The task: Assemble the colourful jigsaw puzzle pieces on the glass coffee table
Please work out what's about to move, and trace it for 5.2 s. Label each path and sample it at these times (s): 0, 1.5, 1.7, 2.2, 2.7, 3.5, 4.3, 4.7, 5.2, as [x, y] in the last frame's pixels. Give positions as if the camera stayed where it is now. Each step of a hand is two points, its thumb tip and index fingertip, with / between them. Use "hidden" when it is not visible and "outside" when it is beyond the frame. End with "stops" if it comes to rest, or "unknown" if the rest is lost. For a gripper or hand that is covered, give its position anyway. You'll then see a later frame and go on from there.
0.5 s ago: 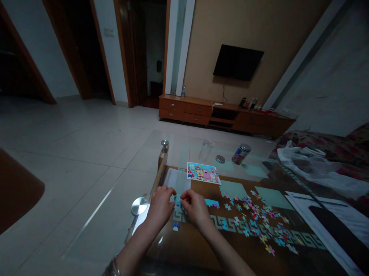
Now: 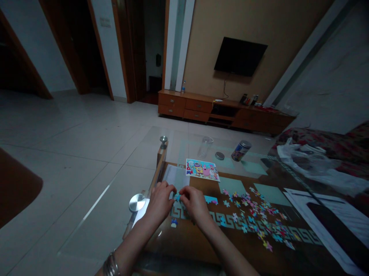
left hand: [170, 199]/[175, 194] [170, 200]/[172, 198] [170, 200]/[174, 201] [169, 195]/[170, 195] [176, 197]/[173, 195] [170, 198]/[177, 193] stops

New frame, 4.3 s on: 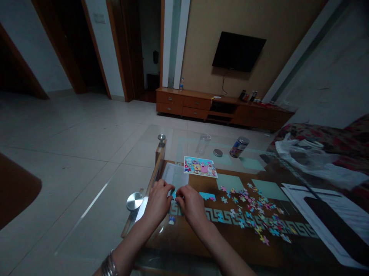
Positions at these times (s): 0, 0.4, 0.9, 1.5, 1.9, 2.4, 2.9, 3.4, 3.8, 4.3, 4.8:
right hand: [180, 197]/[177, 197] [180, 198]/[177, 195] [185, 201]/[180, 196] stops

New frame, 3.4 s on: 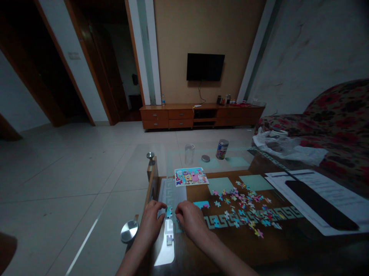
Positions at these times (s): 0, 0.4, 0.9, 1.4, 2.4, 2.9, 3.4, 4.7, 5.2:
right hand: [181, 213]/[177, 215] [181, 214]/[177, 215] [181, 214]/[177, 216] [181, 214]/[177, 216] [181, 214]/[177, 216] [181, 214]/[177, 216] [181, 214]/[177, 216] [177, 219]/[170, 218] [176, 228]/[169, 218]

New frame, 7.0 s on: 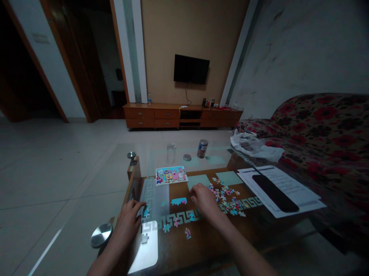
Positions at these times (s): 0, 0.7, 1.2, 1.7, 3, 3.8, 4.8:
blue patterned puzzle piece: [191, 191] [194, 199] [176, 201] [148, 210] [148, 211] stops
right hand: [194, 196]/[191, 196] [199, 201]/[196, 198] [182, 199]/[178, 201] [154, 206]/[151, 209] [156, 211]/[152, 210] [157, 209]/[154, 208] [159, 208]/[155, 207]

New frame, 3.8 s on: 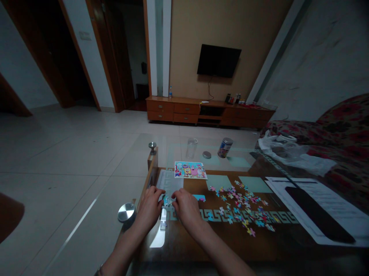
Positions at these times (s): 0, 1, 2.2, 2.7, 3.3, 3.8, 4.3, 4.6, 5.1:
pink puzzle piece: hidden hidden [214, 189] [214, 189] [211, 191] [208, 192] [185, 190] [179, 197] [169, 200]
left hand: [160, 201]/[165, 193] [157, 199]/[163, 195] [163, 197]/[164, 194] [197, 198]/[201, 195] [218, 186]/[214, 181] [211, 188]/[208, 189] [188, 188]/[185, 191] [169, 191]/[168, 188] [165, 204]/[166, 196]
right hand: [176, 202]/[172, 199] [178, 201]/[174, 199] [191, 196]/[188, 194] [226, 198]/[225, 196] [233, 201]/[231, 197] [228, 197]/[225, 196] [187, 191]/[185, 190] [178, 191]/[175, 190] [172, 193]/[169, 195]

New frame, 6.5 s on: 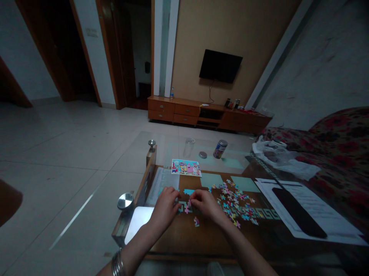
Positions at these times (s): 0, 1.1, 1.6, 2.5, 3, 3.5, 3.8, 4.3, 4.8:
pink and red puzzle piece: hidden hidden hidden hidden [235, 184] [234, 184] [228, 186] [228, 190] [205, 201]
left hand: [177, 204]/[181, 200] [187, 211]/[187, 207] [186, 211]/[186, 207] [171, 204]/[176, 203] [176, 212]/[180, 212] [180, 208]/[182, 211] [182, 213]/[185, 217] [189, 229]/[194, 232] [204, 253]/[203, 254]
right hand: [192, 200]/[190, 202] [193, 206]/[192, 206] [194, 207]/[191, 207] [214, 214]/[210, 214] [203, 221]/[201, 218] [238, 192]/[234, 192] [228, 191]/[228, 191] [231, 191]/[229, 191] [204, 200]/[204, 202]

